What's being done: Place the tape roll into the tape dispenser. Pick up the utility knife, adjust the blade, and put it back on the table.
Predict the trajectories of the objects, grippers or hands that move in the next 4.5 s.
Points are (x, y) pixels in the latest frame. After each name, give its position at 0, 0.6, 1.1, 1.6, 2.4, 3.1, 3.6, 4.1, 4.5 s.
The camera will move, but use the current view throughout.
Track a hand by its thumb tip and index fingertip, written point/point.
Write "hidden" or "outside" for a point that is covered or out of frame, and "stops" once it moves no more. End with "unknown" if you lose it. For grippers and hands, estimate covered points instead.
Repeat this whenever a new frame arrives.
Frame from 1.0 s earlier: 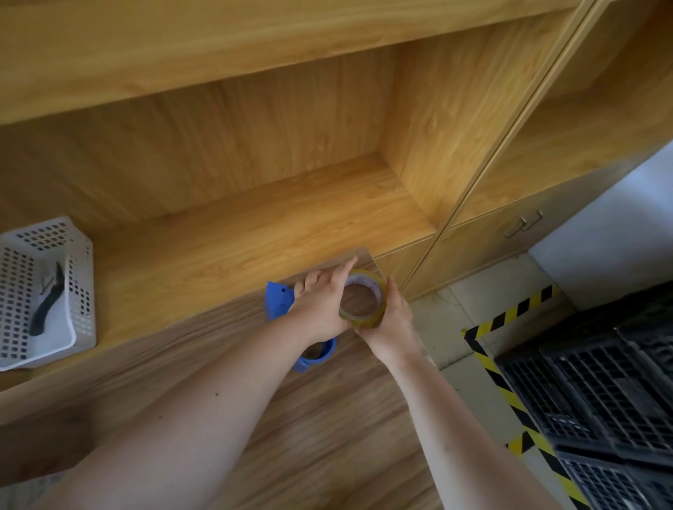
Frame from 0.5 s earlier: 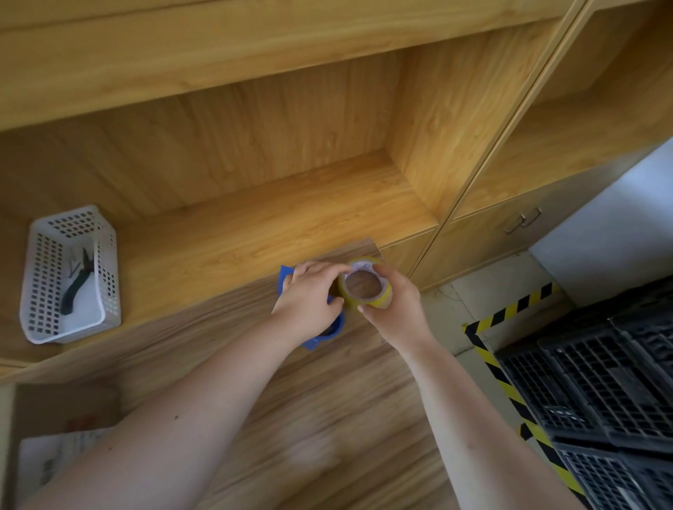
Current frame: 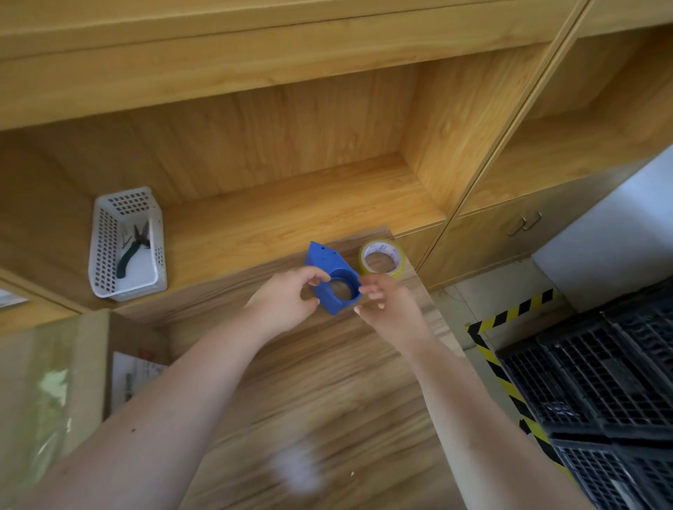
orange and black utility knife: hidden outside outside outside outside outside (177, 485) (157, 479) (169, 436)
left hand: (315, 301)/(329, 279) (199, 404)/(216, 374) outside/(83, 480) outside outside (159, 494)/(177, 481) (148, 462)/(172, 446) (133, 432)/(145, 428) (147, 387)/(149, 387)
right hand: (358, 307)/(358, 282) (248, 404)/(257, 377) (165, 493)/(165, 463) outside outside outside (159, 468)/(167, 474) (142, 478)/(136, 463) (156, 467)/(139, 407)

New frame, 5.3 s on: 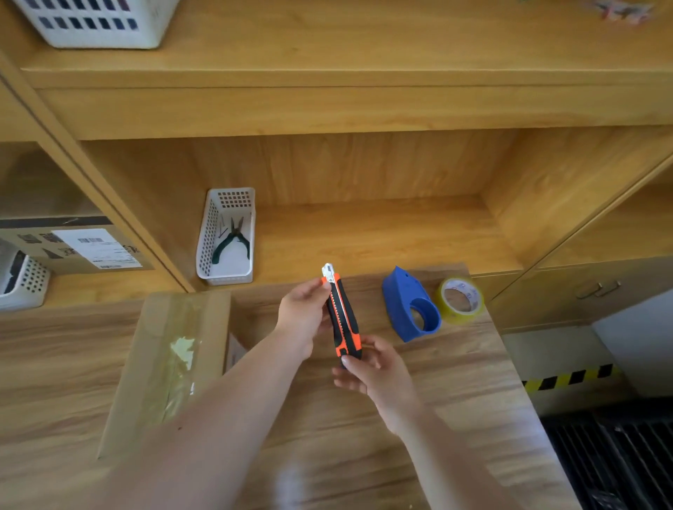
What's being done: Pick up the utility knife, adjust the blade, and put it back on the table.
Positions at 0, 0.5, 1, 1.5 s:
orange and black utility knife: (342, 315) (366, 308) stops
left hand: (329, 287)/(329, 281) (357, 305)/(351, 291) (359, 312)/(348, 298) (358, 314)/(347, 300)
right hand: (346, 356)/(350, 343) (370, 343)/(370, 331) (361, 345)/(366, 333) (358, 345)/(364, 331)

